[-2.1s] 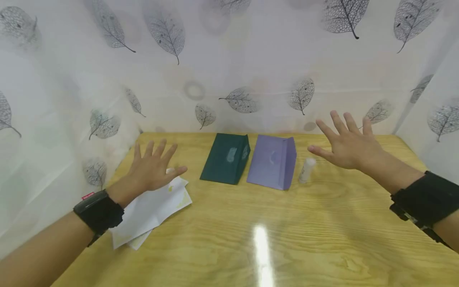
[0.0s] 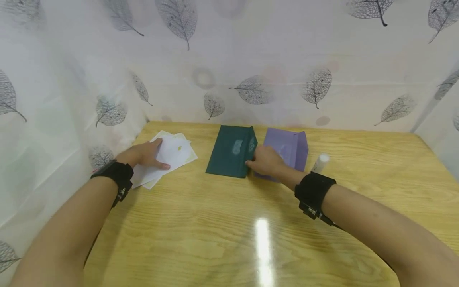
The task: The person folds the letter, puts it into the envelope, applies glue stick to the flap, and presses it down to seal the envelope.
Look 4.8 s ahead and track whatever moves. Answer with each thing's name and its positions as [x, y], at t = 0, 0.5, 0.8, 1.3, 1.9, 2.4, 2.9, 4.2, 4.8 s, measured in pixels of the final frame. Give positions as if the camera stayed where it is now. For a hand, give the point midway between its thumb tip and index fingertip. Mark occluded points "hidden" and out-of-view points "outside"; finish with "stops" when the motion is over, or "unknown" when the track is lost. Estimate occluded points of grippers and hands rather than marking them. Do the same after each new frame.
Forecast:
dark green envelope: [232, 151] [230, 155] [230, 160] [232, 178] [244, 204] [263, 220] [271, 213] [286, 234] [286, 234]
white letter sheet with gold corners: [165, 157] [165, 156] [166, 155] [167, 155] [168, 155] [167, 156] [164, 157] [210, 153] [268, 151]
white letter sheet with gold corners: [155, 178] [155, 176] [155, 176] [155, 177] [155, 177] [155, 177] [155, 179] [159, 164] [159, 164]
left hand: [164, 153] [166, 152] [166, 152] [165, 152] [165, 151] [165, 149] [160, 143] [198, 134] [241, 127]
right hand: [251, 167] [252, 169] [253, 174] [257, 188] [274, 202] [291, 205] [297, 197] [281, 169] [305, 159]

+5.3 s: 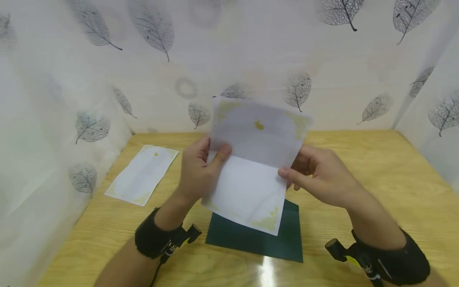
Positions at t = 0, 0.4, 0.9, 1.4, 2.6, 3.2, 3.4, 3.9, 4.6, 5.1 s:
dark green envelope: [257, 238] [257, 238] [257, 238] [257, 238] [257, 238] [257, 238] [257, 238] [257, 238] [252, 230] [252, 227]
white letter sheet with gold corners: [253, 163] [256, 163] [257, 181] [266, 195] [262, 217] [268, 213] [267, 217] [276, 195] [273, 190] [271, 188]
left hand: [230, 143] [232, 143] [228, 153] [232, 161] [255, 198] [248, 207] [252, 209] [234, 184] [229, 226] [226, 225]
right hand: [280, 166] [285, 168] [297, 163] [300, 166] [270, 195] [272, 202] [270, 207] [278, 188] [281, 184] [277, 181]

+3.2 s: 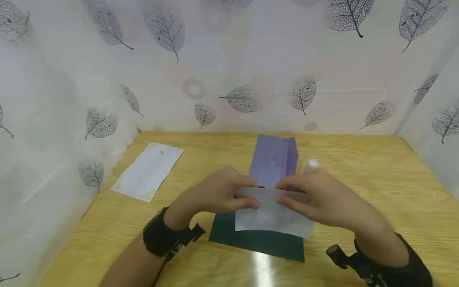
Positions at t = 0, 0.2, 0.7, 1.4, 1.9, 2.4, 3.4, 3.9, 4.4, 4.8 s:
dark green envelope: [258, 238] [258, 238] [258, 238] [259, 226] [258, 224] [261, 226] [269, 224] [269, 221] stops
white letter sheet with gold corners: [273, 211] [272, 215] [281, 193] [278, 189] [276, 187] [273, 185] [269, 175] [272, 183] [267, 192] [262, 198]
left hand: [254, 205] [258, 207] [241, 183] [233, 224] [230, 223] [230, 225] [234, 219] [235, 216] stops
right hand: [278, 200] [276, 205] [283, 187] [286, 183] [283, 180] [276, 169] [279, 173] [285, 180] unknown

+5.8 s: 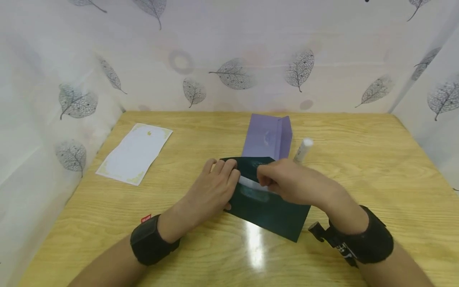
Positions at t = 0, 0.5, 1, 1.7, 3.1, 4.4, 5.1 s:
dark green envelope: [261, 200] [255, 198] [248, 192] [244, 197] stops
white letter sheet with gold corners: [255, 185] [253, 183] [249, 178] [242, 182] stops
white glue stick: [303, 150] [303, 150] [303, 150] [303, 150] [237, 166] [252, 192] [313, 148]
left hand: [231, 193] [229, 192] [222, 194] [222, 198] [247, 174] [249, 198] [217, 168]
right hand: [266, 188] [265, 186] [266, 185] [294, 149] [249, 182] [265, 188] [336, 148]

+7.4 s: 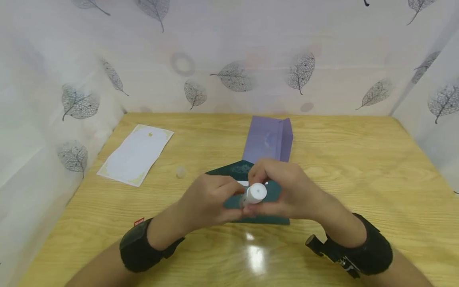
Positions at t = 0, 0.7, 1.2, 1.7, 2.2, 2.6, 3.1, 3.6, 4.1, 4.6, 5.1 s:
dark green envelope: [240, 198] [240, 198] [240, 198] [240, 198] [240, 198] [240, 198] [240, 198] [240, 198] [240, 198] [240, 198] [249, 194]
white letter sheet with gold corners: [242, 183] [242, 183] [242, 183] [242, 183] [242, 183] [242, 183] [242, 183] [242, 183] [242, 183] [242, 183] [232, 181]
white glue stick: [253, 196] [260, 203] [262, 195] [259, 195] [255, 199] [253, 199] [252, 190] [252, 187] [259, 169] [258, 167] [254, 175]
left hand: [246, 202] [254, 222] [261, 220] [259, 217] [256, 227] [257, 225] [256, 220] [259, 207] [249, 193] [218, 186] [217, 191]
right hand: [250, 203] [258, 206] [263, 197] [257, 202] [253, 202] [251, 200] [249, 191] [248, 184] [252, 165] [248, 163] [247, 177]

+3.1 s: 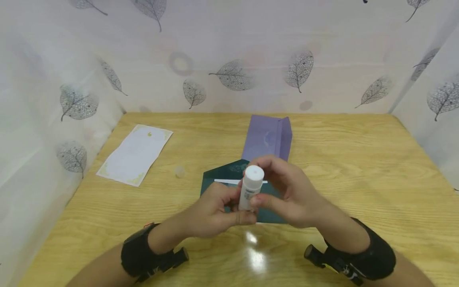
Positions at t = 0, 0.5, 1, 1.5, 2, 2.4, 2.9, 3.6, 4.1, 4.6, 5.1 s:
dark green envelope: [239, 187] [239, 187] [239, 187] [239, 187] [245, 194] [250, 204] [251, 207] [250, 199] stops
white letter sheet with gold corners: [234, 182] [234, 182] [234, 182] [234, 182] [230, 180] [232, 186] [235, 187] [243, 182] [243, 184] [239, 183] [238, 183]
white glue stick: [250, 189] [250, 186] [257, 168] [256, 166] [252, 175] [247, 185] [246, 194] [255, 196] [261, 198] [249, 194] [246, 193]
left hand: [254, 219] [257, 206] [247, 192] [217, 186] [216, 191] [222, 196] [225, 200] stops
right hand: [247, 190] [245, 183] [250, 165] [246, 162] [245, 176] [244, 187] [245, 197] [258, 199] [264, 199] [252, 195] [250, 196]

